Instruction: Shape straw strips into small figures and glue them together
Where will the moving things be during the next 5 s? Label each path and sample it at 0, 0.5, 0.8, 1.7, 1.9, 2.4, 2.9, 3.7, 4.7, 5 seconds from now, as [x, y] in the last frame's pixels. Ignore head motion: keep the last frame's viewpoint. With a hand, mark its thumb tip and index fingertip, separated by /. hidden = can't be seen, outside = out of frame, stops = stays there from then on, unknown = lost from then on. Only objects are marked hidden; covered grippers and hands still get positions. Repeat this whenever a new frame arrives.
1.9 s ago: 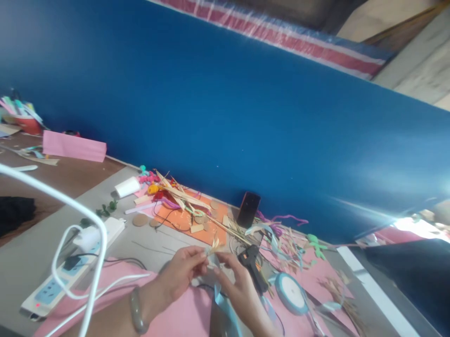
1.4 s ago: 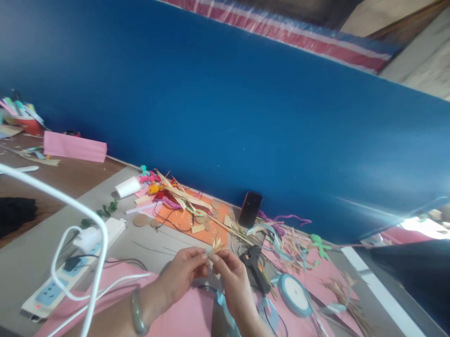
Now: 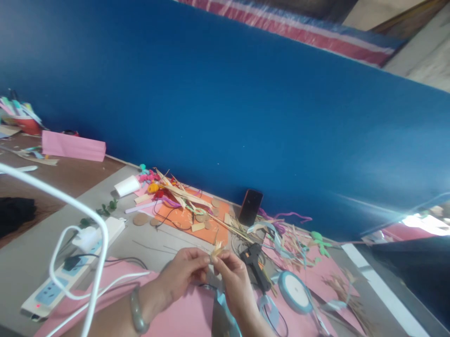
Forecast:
small straw figure: [216, 252] [215, 251] [214, 251] [213, 251] [212, 251] [216, 252] [219, 262] [214, 258] [216, 259] [213, 263]
light blue ribbon strip: [225, 307] [225, 307] [224, 307] [222, 310] [221, 311] [221, 310] [228, 313] [225, 318] [228, 317] [229, 319]
left hand: [212, 259]/[209, 266] [213, 257]/[209, 265] [212, 257]/[208, 263] [209, 256]/[208, 261] [206, 256]/[206, 259] [207, 260]/[210, 264] [215, 266]/[212, 273] [206, 265]/[204, 273] [216, 268]/[212, 271] [215, 274]/[209, 272]
right hand: [213, 257]/[217, 266] [215, 254]/[217, 269] [211, 258]/[212, 262] [210, 259]/[209, 265] [208, 258]/[208, 264] [212, 260]/[211, 268] [218, 267]/[216, 276] [211, 269]/[210, 274] [213, 271]/[212, 279] [212, 275]/[211, 282]

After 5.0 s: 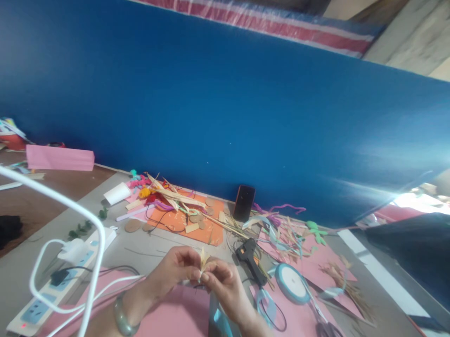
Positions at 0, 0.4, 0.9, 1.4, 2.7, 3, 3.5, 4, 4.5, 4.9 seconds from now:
light blue ribbon strip: [219, 317] [220, 318] [219, 315] [221, 317] [219, 322] [222, 321] [223, 322] [221, 319] [212, 281] [212, 279]
left hand: [204, 274]/[199, 272] [206, 275]/[201, 279] [203, 268]/[194, 278] [203, 263]/[197, 270] [203, 263]/[195, 269] [203, 271]/[197, 268] [205, 278]/[203, 281] [203, 269]/[197, 274] [203, 264]/[194, 269] [203, 268]/[191, 272]

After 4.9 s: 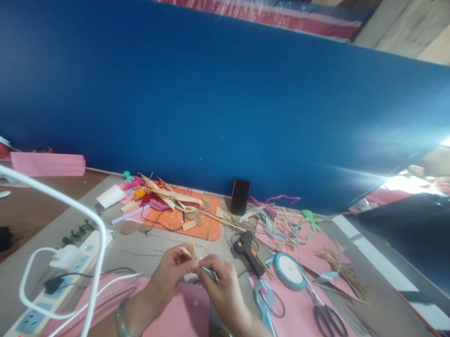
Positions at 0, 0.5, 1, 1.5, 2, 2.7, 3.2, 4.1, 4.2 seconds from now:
light blue ribbon strip: [209, 273] [220, 317] [221, 313] [209, 272] [219, 314] [220, 316] [223, 312] [219, 316] [224, 318]
left hand: [199, 263]/[188, 269] [196, 268]/[200, 269] [198, 262]/[194, 266] [199, 260]/[193, 262] [199, 262]/[196, 272] [200, 262]/[201, 272] [196, 252]/[191, 261] stops
right hand: [196, 267]/[196, 274] [198, 274]/[200, 278] [195, 266]/[196, 274] [199, 266]/[196, 272] [197, 266]/[198, 275] [196, 262]/[198, 273] [197, 265]/[198, 259] [201, 261]/[198, 269] [202, 259]/[201, 270]

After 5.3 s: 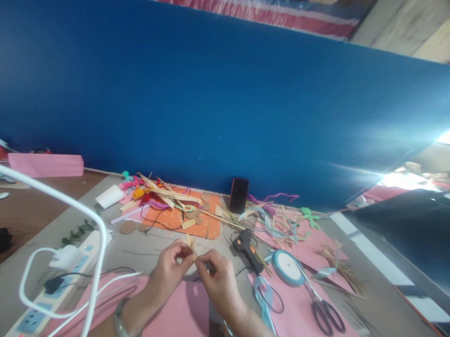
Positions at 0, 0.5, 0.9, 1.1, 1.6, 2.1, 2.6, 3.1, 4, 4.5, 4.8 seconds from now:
light blue ribbon strip: [226, 326] [221, 316] [223, 317] [225, 315] [226, 325] [223, 316] [223, 318] [222, 313] stops
left hand: [195, 253]/[191, 260] [197, 260]/[202, 257] [198, 262]/[196, 268] [197, 257]/[191, 265] [197, 255]/[187, 264] [197, 261]/[200, 262] [200, 262]/[198, 272] [199, 258]/[190, 268] [199, 257]/[195, 263] [199, 257]/[193, 267] [198, 256]/[189, 265]
right hand: [199, 260]/[197, 267] [196, 262]/[200, 269] [199, 266]/[202, 270] [196, 261]/[199, 268] [199, 263]/[197, 271] [199, 264]/[204, 271] [198, 269]/[201, 273] [196, 262]/[200, 271] [196, 263]/[200, 271] [195, 264]/[200, 271] [197, 271]/[197, 270]

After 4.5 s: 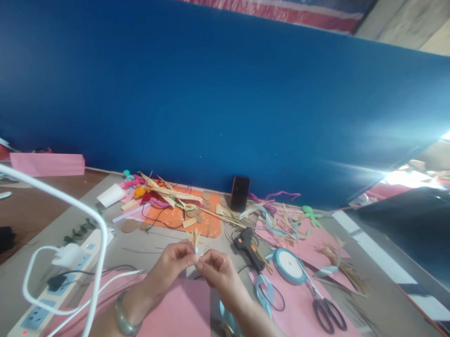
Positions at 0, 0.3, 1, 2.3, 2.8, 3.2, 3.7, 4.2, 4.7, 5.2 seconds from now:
light blue ribbon strip: [223, 310] [223, 310] [222, 308] [224, 310] [224, 310] [223, 311] [225, 311] [212, 264] [203, 262] [207, 269]
left hand: [200, 255]/[193, 265] [199, 255]/[190, 264] [198, 255]/[189, 263] [198, 255]/[192, 265] [198, 255]/[189, 264] [198, 255]/[189, 263] [199, 256]/[199, 265] [196, 249]/[194, 255] [197, 254]/[195, 260] [201, 261]/[198, 260]
right hand: [196, 262]/[201, 269] [198, 269]/[198, 268] [196, 264]/[197, 269] [197, 268]/[198, 267] [197, 259]/[201, 268] [196, 262]/[198, 269] [199, 259]/[201, 265] [205, 262]/[204, 264] [208, 254]/[210, 274] [212, 259]/[215, 281]

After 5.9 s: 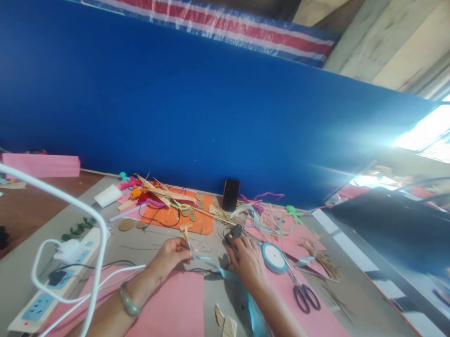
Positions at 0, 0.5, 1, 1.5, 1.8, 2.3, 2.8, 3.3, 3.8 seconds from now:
light blue ribbon strip: [221, 271] [221, 278] [211, 270] [213, 277] [212, 276] [211, 276] [211, 277] stops
black hot glue gun: [235, 237] [237, 239] [249, 237] [223, 269] [219, 267] stops
right hand: [229, 247]/[231, 248] [241, 250]/[241, 236] [244, 244]/[246, 244] [224, 280]/[232, 288] [219, 276]/[226, 288] [215, 276]/[222, 287] [217, 277]/[225, 290] stops

